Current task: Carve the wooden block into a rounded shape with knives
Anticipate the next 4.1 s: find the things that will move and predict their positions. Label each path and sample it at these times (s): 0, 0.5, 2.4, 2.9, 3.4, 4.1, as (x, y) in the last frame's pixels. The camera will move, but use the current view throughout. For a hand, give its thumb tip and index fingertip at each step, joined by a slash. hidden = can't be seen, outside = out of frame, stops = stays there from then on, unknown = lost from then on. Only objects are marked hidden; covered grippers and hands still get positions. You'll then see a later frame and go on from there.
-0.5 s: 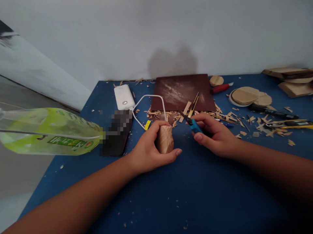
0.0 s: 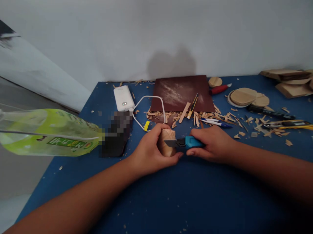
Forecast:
blue and black utility knife: (188, 142) (187, 139) (195, 129) (194, 120) (194, 120) (197, 118)
right hand: (186, 154)/(196, 144) (183, 150)/(194, 141) (192, 138)/(191, 134) (193, 130)/(190, 126) (193, 130)/(189, 125) (198, 121)/(192, 125)

